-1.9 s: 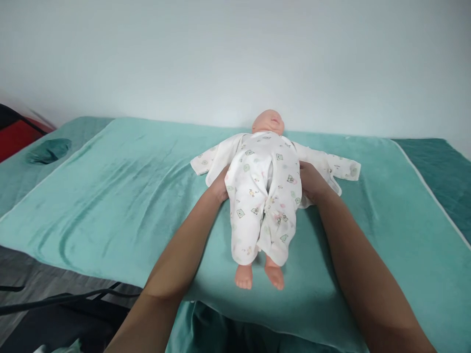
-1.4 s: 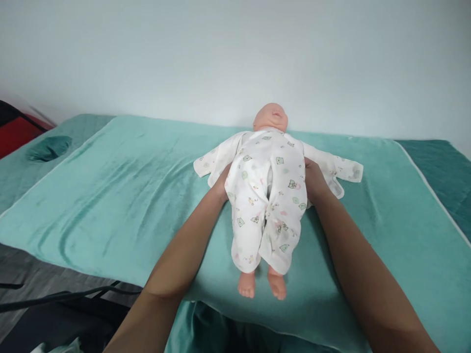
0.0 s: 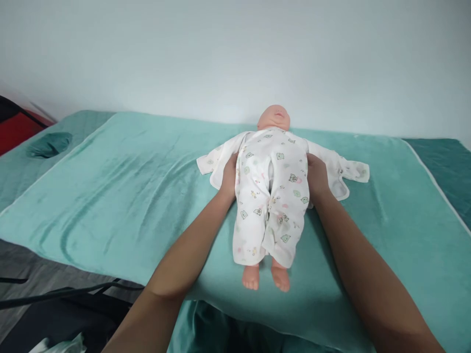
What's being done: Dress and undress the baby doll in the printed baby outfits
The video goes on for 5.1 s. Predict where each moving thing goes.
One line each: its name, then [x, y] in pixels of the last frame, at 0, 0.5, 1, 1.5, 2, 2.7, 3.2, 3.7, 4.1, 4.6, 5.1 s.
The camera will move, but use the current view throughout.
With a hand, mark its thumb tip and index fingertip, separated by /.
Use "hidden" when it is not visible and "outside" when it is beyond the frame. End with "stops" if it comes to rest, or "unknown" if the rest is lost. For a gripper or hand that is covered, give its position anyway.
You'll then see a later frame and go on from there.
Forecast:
white printed baby pants: [270, 196] [270, 196] [270, 196] [271, 198] [270, 197] [270, 214] [269, 213] [269, 220] [269, 216] [271, 216] [269, 209]
left hand: [245, 157]/[250, 155] [243, 158]/[248, 152] [254, 134]/[255, 136] [256, 140]/[251, 144] [253, 136]/[259, 134] [232, 189]/[238, 177] [228, 200]/[235, 191] [228, 196]/[234, 190] [227, 195]/[233, 189] [227, 192]/[233, 188] [228, 190]/[233, 188]
right hand: [293, 157]/[293, 163] [309, 154]/[307, 152] [291, 137]/[291, 139] [287, 136]/[293, 139] [288, 137]/[287, 136] [287, 237]/[282, 225] [263, 264]/[258, 264] [260, 284]/[251, 275] [259, 275]/[254, 275] [244, 280]/[235, 276] [291, 273]/[288, 260]

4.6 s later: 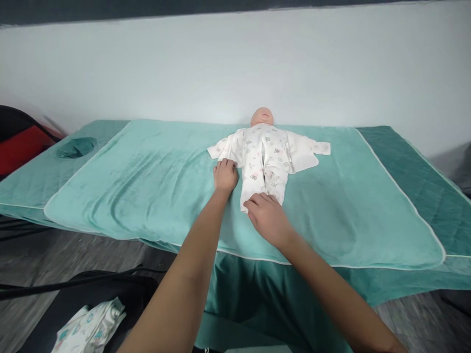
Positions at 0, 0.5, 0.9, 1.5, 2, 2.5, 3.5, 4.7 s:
right hand: [251, 209]/[245, 210] [281, 209]/[278, 201] [277, 205]/[275, 206] [282, 207]/[286, 203] [278, 207]/[286, 199] [268, 203]/[267, 207] [278, 211]/[282, 200] [256, 149]/[258, 150]

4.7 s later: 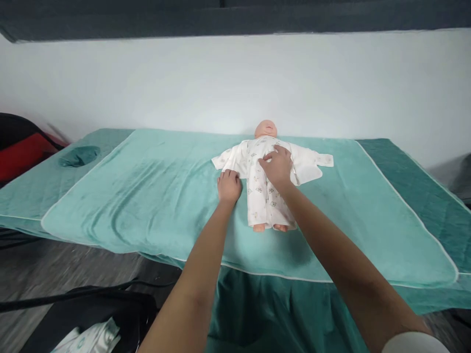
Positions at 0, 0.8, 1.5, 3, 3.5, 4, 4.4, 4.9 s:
white printed baby shirt: [300, 161] [300, 161] [300, 161] [298, 164] [297, 163] [295, 166] [284, 154] [269, 158]
left hand: [235, 179]/[238, 178] [235, 179]/[238, 178] [251, 183]/[253, 179] [239, 186]/[241, 186] [234, 183]/[239, 184] [226, 174]/[223, 172] [225, 174]/[223, 177] [224, 173]/[224, 179]
right hand: [262, 161]/[264, 162] [268, 159]/[270, 155] [291, 177]/[286, 176] [286, 194]/[282, 195] [288, 187]/[290, 195] [313, 176]/[318, 176] [269, 173]/[271, 175] [278, 139]/[277, 143]

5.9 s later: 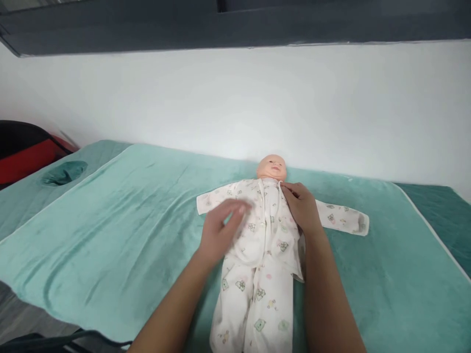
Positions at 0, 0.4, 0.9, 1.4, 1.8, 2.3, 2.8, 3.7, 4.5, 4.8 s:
left hand: [242, 209]/[251, 213] [275, 183]/[279, 192] [270, 185]/[268, 188] [272, 180]/[271, 181] [274, 179]/[272, 181] [266, 187]/[273, 184] [269, 186]/[269, 189] [268, 187]/[270, 186] [266, 204]/[265, 206] [268, 201]/[267, 205]
right hand: [284, 187]/[278, 186] [287, 185]/[282, 179] [275, 189]/[272, 183] [273, 191]/[273, 183] [272, 192]/[271, 186] [272, 191]/[273, 188] [274, 187]/[272, 195] [273, 199]/[267, 198] [274, 209]/[276, 208] [277, 208]/[275, 206]

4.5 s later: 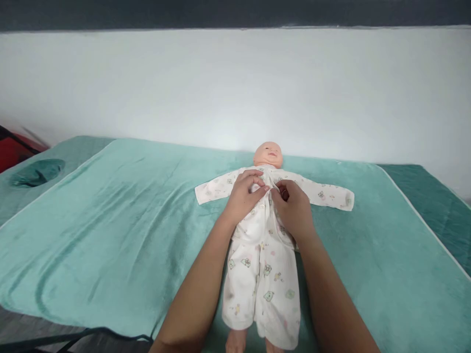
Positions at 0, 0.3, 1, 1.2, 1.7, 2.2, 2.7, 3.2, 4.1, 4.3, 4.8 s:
left hand: [267, 186]/[265, 188] [268, 182]/[268, 187] [270, 184]/[271, 192] [269, 188]/[270, 192] [263, 188]/[266, 188] [270, 211]/[267, 211] [272, 204]/[268, 206] [270, 204]/[267, 209] [270, 207]/[269, 213] [268, 207]/[269, 214] [263, 209]/[265, 205]
right hand: [275, 190]/[276, 190] [277, 188]/[275, 187] [268, 196]/[270, 186] [268, 198]/[269, 187] [272, 209]/[276, 202] [276, 210]/[283, 220] [272, 203]/[274, 208] [273, 199]/[274, 209] [265, 211]/[271, 208] [264, 213]/[270, 207] [270, 202]/[271, 204]

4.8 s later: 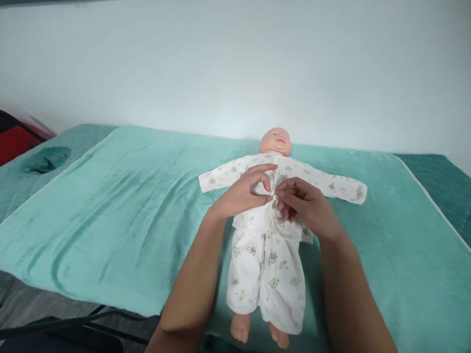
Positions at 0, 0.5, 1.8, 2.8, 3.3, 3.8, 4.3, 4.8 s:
left hand: [270, 197]/[272, 193] [272, 175]/[281, 157] [234, 179]/[233, 165] [205, 188]/[208, 170] [204, 186]/[208, 172] [194, 184]/[200, 174] [199, 186]/[198, 173] [198, 203]/[195, 188]
right hand: [278, 190]/[278, 192] [283, 183]/[280, 170] [309, 180]/[310, 169] [358, 198]/[361, 189] [354, 198]/[354, 188] [353, 198]/[352, 190] [353, 200]/[351, 191] [323, 238]/[328, 216]

